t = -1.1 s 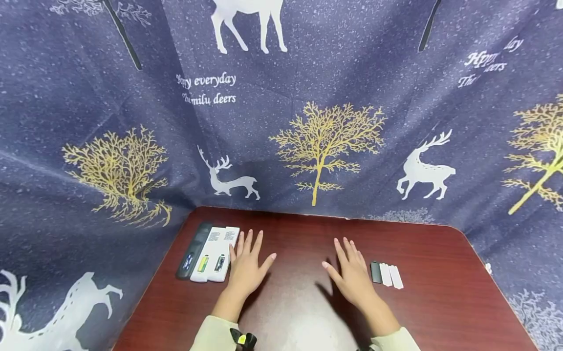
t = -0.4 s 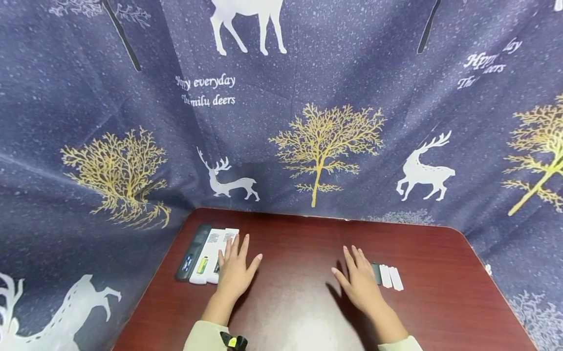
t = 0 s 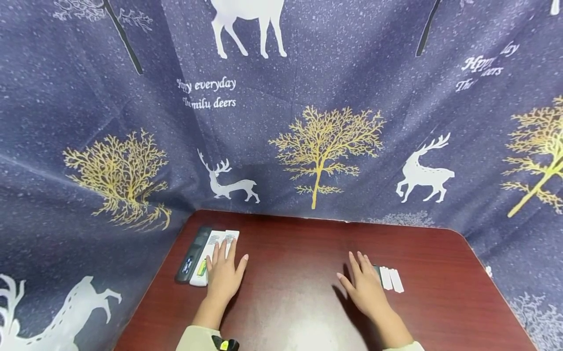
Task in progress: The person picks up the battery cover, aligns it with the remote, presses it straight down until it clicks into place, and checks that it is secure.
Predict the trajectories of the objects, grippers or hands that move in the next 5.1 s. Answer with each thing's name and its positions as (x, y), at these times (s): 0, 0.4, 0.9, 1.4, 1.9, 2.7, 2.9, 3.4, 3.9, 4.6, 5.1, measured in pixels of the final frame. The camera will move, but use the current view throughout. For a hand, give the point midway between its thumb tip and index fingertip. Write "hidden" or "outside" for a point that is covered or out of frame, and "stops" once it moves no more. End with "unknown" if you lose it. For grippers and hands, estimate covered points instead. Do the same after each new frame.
black battery cover: (378, 273) (378, 273) (378, 273) (378, 273) (378, 273) (370, 274) (369, 274) (368, 274) (365, 273) stops
left hand: (239, 249) (229, 253) (213, 254) (197, 256) (186, 260) (182, 264) (183, 264) (183, 264) (180, 264) (175, 263) (173, 261)
right hand: (344, 264) (350, 267) (357, 270) (367, 272) (372, 273) (370, 275) (369, 276) (370, 278) (369, 277) stops

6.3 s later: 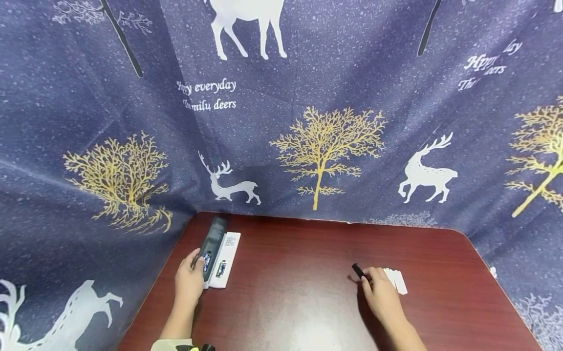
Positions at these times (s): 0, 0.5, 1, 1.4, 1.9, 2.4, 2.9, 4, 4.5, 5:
black remote control: (210, 249) (221, 250) (231, 254) (237, 254) (242, 257) (254, 261) (260, 262) (280, 268) (286, 269) (290, 269)
black battery cover: (360, 272) (354, 274) (348, 277) (345, 277) (345, 276) (340, 276) (332, 278) (319, 281) (315, 281) (311, 280)
left hand: (195, 255) (208, 256) (218, 259) (225, 262) (236, 268) (249, 273) (255, 272) (274, 278) (280, 282) (284, 285)
right hand: (362, 278) (356, 281) (350, 283) (347, 283) (347, 281) (342, 277) (333, 278) (318, 281) (314, 281) (312, 280)

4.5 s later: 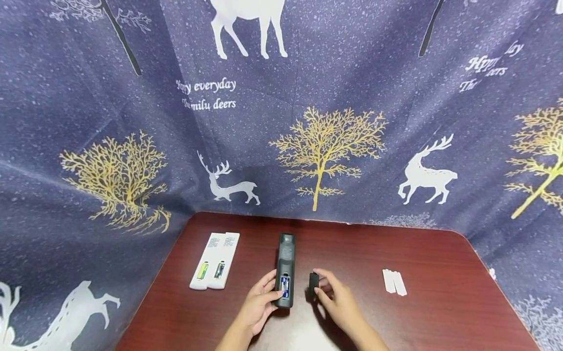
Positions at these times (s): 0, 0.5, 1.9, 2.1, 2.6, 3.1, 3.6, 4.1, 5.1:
black remote control: (285, 270) (289, 270) (295, 272) (296, 272) stops
black battery cover: (314, 282) (310, 281) (302, 283) (300, 284) (298, 287) stops
left hand: (280, 283) (283, 286) (290, 288) stops
right hand: (314, 282) (311, 281) (302, 281) (300, 282) (299, 284) (297, 287) (297, 286) (298, 287) (305, 276)

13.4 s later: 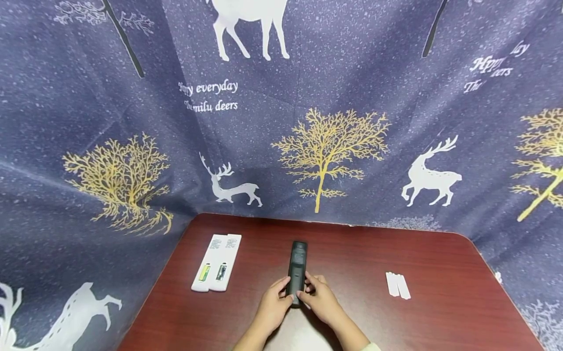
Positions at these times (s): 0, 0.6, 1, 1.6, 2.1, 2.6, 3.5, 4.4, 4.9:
left hand: (291, 288) (290, 288) (290, 288) (290, 288) (290, 287) (287, 285) (276, 279) (266, 275) (260, 272)
right hand: (301, 284) (300, 284) (301, 283) (300, 284) (301, 284) (303, 281) (304, 278) (314, 277) (319, 275)

